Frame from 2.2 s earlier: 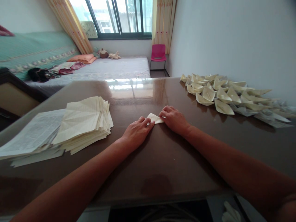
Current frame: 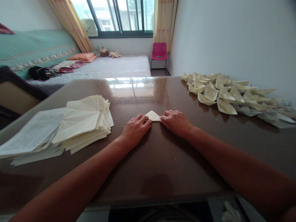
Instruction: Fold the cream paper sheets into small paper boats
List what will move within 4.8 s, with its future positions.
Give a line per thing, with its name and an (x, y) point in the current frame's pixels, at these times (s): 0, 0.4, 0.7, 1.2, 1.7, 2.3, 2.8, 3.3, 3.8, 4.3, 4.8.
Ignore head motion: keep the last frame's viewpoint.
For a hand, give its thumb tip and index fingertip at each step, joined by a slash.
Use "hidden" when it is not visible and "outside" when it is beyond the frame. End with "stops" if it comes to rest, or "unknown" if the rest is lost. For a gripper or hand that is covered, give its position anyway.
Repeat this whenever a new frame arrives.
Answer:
folded cream paper: (153, 117) (153, 117) (152, 117) (154, 117) (149, 123) (150, 120) (148, 125) (148, 126) (155, 112) (158, 114) (164, 121)
left hand: (150, 127)/(151, 122) (150, 124)/(151, 121) (147, 125)/(150, 121) (152, 118)/(156, 112) (154, 121)/(152, 116) (156, 114)/(152, 115) (158, 117)/(156, 119) (156, 117)/(156, 120) (147, 114)/(148, 110) (150, 113)/(146, 113) (155, 116)/(153, 116)
right hand: (162, 121)/(164, 122) (162, 119)/(161, 119) (160, 120)/(159, 119) (161, 122)/(156, 125) (160, 119)/(160, 117) (160, 115)/(158, 117) (159, 117)/(159, 120) (158, 119)/(159, 122) (165, 112)/(165, 117) (164, 112)/(164, 113) (161, 117)/(160, 116)

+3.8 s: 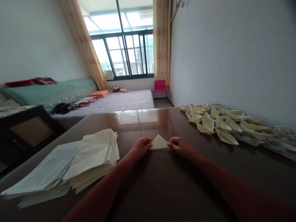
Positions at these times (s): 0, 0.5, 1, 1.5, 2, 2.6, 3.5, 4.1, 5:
folded cream paper: (160, 143) (162, 146) (169, 154) (170, 153) (171, 156) (163, 150) (162, 144) (166, 153) (165, 157)
left hand: (152, 145)/(153, 141) (155, 145)/(151, 145) (160, 148)/(158, 148) (160, 149)/(161, 151) (162, 150)/(162, 153) (156, 145)/(153, 152) (165, 147)/(160, 149) (162, 149)/(161, 146) (158, 157)/(161, 157)
right hand: (168, 144)/(170, 148) (168, 143)/(169, 144) (165, 149)/(164, 148) (165, 147)/(164, 146) (163, 149)/(166, 153) (164, 154)/(160, 146) (166, 147)/(162, 143) (165, 149)/(164, 147) (175, 158)/(170, 158)

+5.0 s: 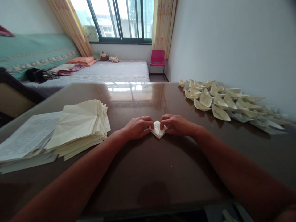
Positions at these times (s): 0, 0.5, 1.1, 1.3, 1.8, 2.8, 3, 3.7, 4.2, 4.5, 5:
left hand: (150, 130)/(154, 130) (150, 131)/(153, 133) (159, 133)/(154, 131) (157, 135)/(153, 132) (155, 134)/(156, 133) (153, 125)/(153, 122) (153, 124)/(154, 120) (154, 129)/(157, 129) (154, 131)/(158, 129) (154, 132)/(159, 130) (157, 131)/(158, 131)
right hand: (167, 131)/(162, 131) (167, 133)/(162, 133) (160, 125)/(154, 124) (161, 124)/(155, 122) (164, 135)/(162, 130) (160, 123)/(161, 124) (160, 123)/(161, 122) (163, 126)/(162, 128) (166, 126)/(165, 126) (162, 128)/(165, 127) (163, 129)/(164, 128)

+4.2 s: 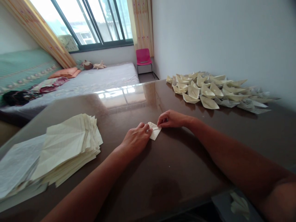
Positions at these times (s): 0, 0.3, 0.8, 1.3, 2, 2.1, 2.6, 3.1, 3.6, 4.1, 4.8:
folded cream paper: (154, 131) (154, 132) (154, 136) (148, 124) (153, 129) (153, 130) (153, 128) stops
left hand: (148, 135)/(152, 132) (148, 135)/(153, 132) (151, 134)/(152, 134) (145, 126)/(147, 123) (147, 134)/(150, 133) (148, 134)/(151, 133) (147, 129)/(148, 130) (147, 126)/(148, 124) (148, 126)/(149, 123) (148, 133)/(151, 129) (146, 136)/(150, 130)
right hand: (159, 127)/(159, 127) (156, 129)/(159, 127) (157, 131)/(158, 129) (148, 125)/(150, 117) (158, 132)/(154, 130) (159, 132)/(155, 132) (158, 127)/(157, 128) (156, 125)/(156, 124) (156, 125)/(156, 125) (158, 128)/(155, 128) (158, 127)/(159, 128)

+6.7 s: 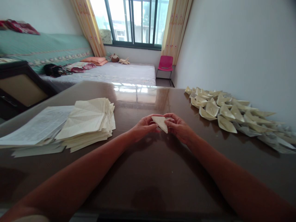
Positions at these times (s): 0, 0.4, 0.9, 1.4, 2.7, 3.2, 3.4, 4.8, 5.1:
folded cream paper: (161, 123) (160, 124) (159, 124) (161, 126) (160, 133) stops
left hand: (162, 126)/(163, 117) (161, 124)/(163, 117) (161, 127)/(164, 119) (161, 129)/(165, 122) (158, 130)/(157, 129) (157, 133)/(156, 136) (156, 133)/(156, 136) (154, 144)/(159, 142) (155, 144)/(157, 143)
right hand: (165, 121)/(165, 118) (163, 122)/(162, 117) (160, 129)/(160, 121) (163, 128)/(163, 125) (161, 130)/(160, 129) (168, 134)/(162, 133) (165, 134)/(162, 134) (166, 143)/(160, 139) (164, 144)/(160, 140)

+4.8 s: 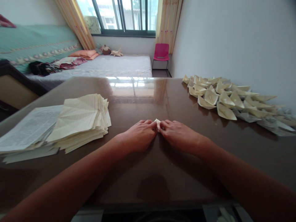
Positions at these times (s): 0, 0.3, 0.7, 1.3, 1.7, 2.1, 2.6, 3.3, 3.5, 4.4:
left hand: (152, 139)/(158, 136) (153, 138)/(156, 137) (152, 132)/(158, 132) (153, 136)/(155, 135) (156, 131)/(157, 122) (156, 119)/(155, 118) (156, 121)/(157, 120) (156, 123)/(156, 121) (156, 125)/(156, 123) (155, 125)/(156, 124)
right hand: (164, 136)/(158, 132) (162, 137)/(158, 133) (166, 127)/(159, 126) (164, 131)/(162, 131) (159, 126)/(157, 119) (160, 120)/(159, 117) (161, 120)/(160, 121) stops

